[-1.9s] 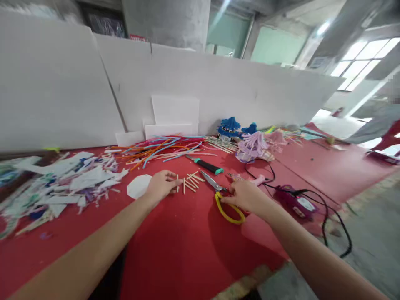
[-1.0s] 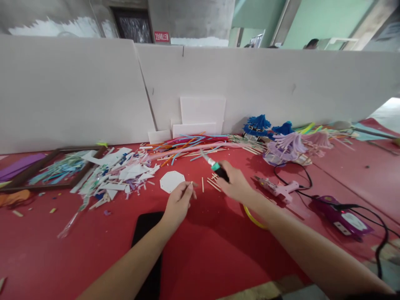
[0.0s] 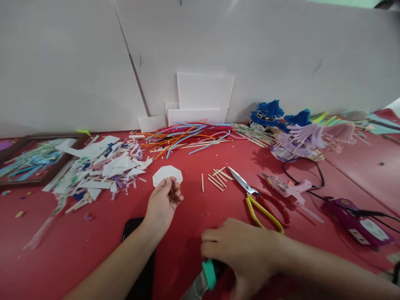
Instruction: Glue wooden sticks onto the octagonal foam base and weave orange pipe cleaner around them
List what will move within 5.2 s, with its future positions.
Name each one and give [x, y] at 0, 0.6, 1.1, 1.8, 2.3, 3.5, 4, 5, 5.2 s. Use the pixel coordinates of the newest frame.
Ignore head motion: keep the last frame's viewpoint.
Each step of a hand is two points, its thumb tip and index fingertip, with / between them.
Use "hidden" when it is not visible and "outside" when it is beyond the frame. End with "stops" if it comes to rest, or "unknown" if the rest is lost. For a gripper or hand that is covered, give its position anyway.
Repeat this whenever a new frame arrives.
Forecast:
green and black utility knife: [208, 275] [219, 186] [242, 185] [223, 180] [217, 206] [218, 214] [220, 217] [216, 213] [216, 213]
translucent hot glue stick: [202, 254] [178, 222] hidden hidden hidden hidden hidden hidden hidden
short wooden stick: hidden hidden hidden [194, 190] [205, 200] [209, 207] hidden hidden hidden
left hand: [173, 179]/[174, 180] [173, 178]/[173, 180] [181, 181]/[180, 183] [195, 190]/[195, 195] [204, 206]/[204, 206] [205, 210]/[206, 215] [206, 211]/[205, 220] [205, 205]/[208, 211] [205, 206]/[207, 213]
right hand: outside/[211, 264] [225, 190]/[226, 187] [242, 191]/[248, 187] [220, 187]/[219, 178] [214, 215]/[212, 204] [214, 220]/[220, 221] [218, 221]/[227, 220] [211, 218]/[217, 219] [211, 218]/[217, 219]

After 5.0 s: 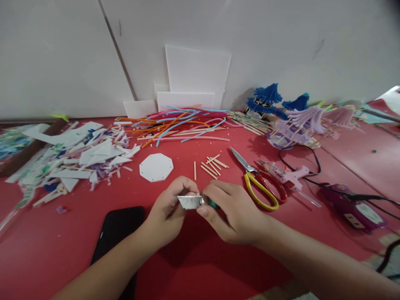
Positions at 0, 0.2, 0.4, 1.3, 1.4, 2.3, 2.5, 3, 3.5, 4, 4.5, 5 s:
green and black utility knife: [204, 201] [204, 201] [204, 203] [214, 194] [206, 205] [208, 201] [214, 200] [214, 225] [209, 203] [207, 209] stops
left hand: [193, 194]/[196, 200] [193, 195]/[195, 202] [196, 195]/[195, 203] [195, 197]/[195, 205] [196, 199]/[194, 203] [199, 204]/[200, 214] [196, 196]/[197, 201] [198, 191]/[190, 198] [191, 195]/[194, 203] [205, 212]/[198, 219] [198, 214]/[201, 223] [196, 214]/[196, 221]
right hand: [199, 207]/[207, 208] [199, 208]/[207, 209] [199, 210]/[209, 212] [213, 196]/[220, 200] [199, 212]/[210, 214] [203, 208]/[210, 214] [202, 212]/[206, 202] [203, 213]/[203, 219] [202, 211]/[207, 207] [202, 216]/[211, 216] [204, 219]/[214, 219] [204, 218]/[214, 219]

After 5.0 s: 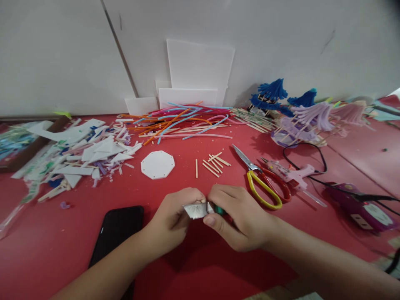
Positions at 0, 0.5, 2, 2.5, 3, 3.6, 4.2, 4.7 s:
green and black utility knife: [211, 208] [211, 208] [210, 207] [223, 182] [207, 197] [207, 194] [223, 201] [214, 191]
short wooden stick: hidden hidden hidden [188, 178] [173, 180] [180, 197] hidden hidden
short wooden stick: [196, 168] [196, 168] [196, 168] [196, 168] [196, 168] [197, 175] [197, 179] [188, 179]
left hand: [197, 212]/[198, 219] [196, 212]/[198, 219] [196, 205]/[198, 216] [190, 181]/[197, 189] [172, 167]/[167, 163] [186, 174]/[183, 179] [196, 189]/[197, 184] [195, 186]/[195, 180]
right hand: [205, 216]/[216, 217] [204, 217]/[215, 217] [203, 213]/[215, 216] [213, 186]/[217, 179] [207, 190]/[195, 183] [208, 191]/[205, 191] [220, 194]/[213, 194] [201, 204]/[205, 186]

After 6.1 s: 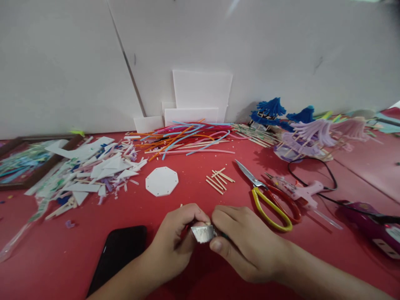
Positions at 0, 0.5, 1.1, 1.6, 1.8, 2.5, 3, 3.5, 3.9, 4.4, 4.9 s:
green and black utility knife: [214, 231] [215, 233] [216, 242] [241, 178] [239, 228] [237, 247] [235, 247] [222, 243] [228, 228] [221, 223] [216, 227]
short wooden stick: [205, 223] [208, 225] [207, 232] [211, 244] [206, 224] [208, 223] [208, 221] [209, 222] [205, 219] [199, 214] [203, 219]
left hand: [200, 225]/[206, 234] [204, 228]/[207, 239] [206, 232]/[208, 249] [208, 232]/[209, 251] [203, 216]/[207, 230] [207, 221]/[207, 238] [207, 221]/[206, 242] [208, 225]/[203, 243] [208, 223]/[206, 241] [198, 212]/[203, 222] [198, 222]/[206, 229]
right hand: [211, 239]/[216, 240] [211, 243]/[217, 242] [213, 252]/[221, 247] [234, 187]/[241, 197] [219, 221]/[218, 210] [223, 228]/[210, 226] [223, 229]/[211, 225] [215, 234]/[220, 239] [217, 220]/[222, 224] [213, 234]/[210, 197] [208, 238]/[210, 232]

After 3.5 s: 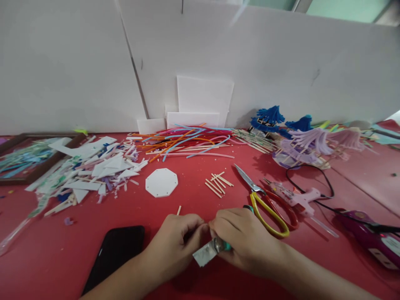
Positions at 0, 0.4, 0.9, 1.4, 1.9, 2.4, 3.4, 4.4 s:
green and black utility knife: [219, 245] [225, 230] [219, 224] [214, 228] [213, 229] [237, 198] [216, 215] [213, 228]
short wooden stick: [208, 223] [204, 219] [199, 214] [202, 219] [203, 222] hidden hidden hidden
short wooden stick: [213, 190] [213, 190] [213, 190] [213, 190] [213, 190] [213, 190] [193, 200] [202, 219]
left hand: [206, 227]/[201, 245] [206, 225]/[203, 243] [197, 213]/[202, 223] [196, 223]/[204, 231] [198, 226]/[202, 235] [194, 206]/[197, 215] [198, 203]/[195, 201] [201, 221]/[202, 234]
right hand: [213, 235]/[218, 241] [216, 222]/[220, 226] [211, 235]/[209, 199] [206, 238]/[208, 233] [205, 242]/[212, 238] [220, 197]/[230, 199] [213, 214]/[209, 213] [208, 235]/[216, 236]

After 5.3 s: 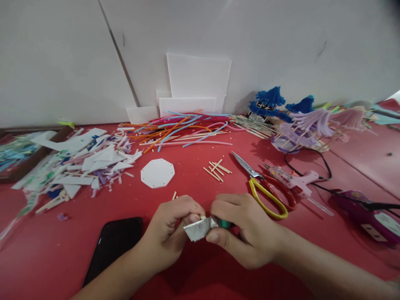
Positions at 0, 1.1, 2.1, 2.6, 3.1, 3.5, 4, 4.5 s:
green and black utility knife: [214, 223] [229, 223] [213, 211] [211, 214] stops
short wooden stick: [202, 217] [200, 213] [198, 202] [202, 207] hidden hidden hidden hidden
left hand: [202, 216]/[200, 234] [203, 210]/[204, 225] [190, 207]/[203, 201] [188, 214]/[201, 211] [193, 216]/[202, 213] [193, 213]/[202, 217] [193, 215]/[203, 215] [195, 216]/[203, 215]
right hand: [205, 233]/[224, 233] [214, 219]/[204, 215] [206, 220]/[206, 211] [204, 224]/[210, 221] [205, 226]/[212, 224] [207, 224]/[215, 224] [205, 226]/[212, 224] [206, 228]/[213, 226]

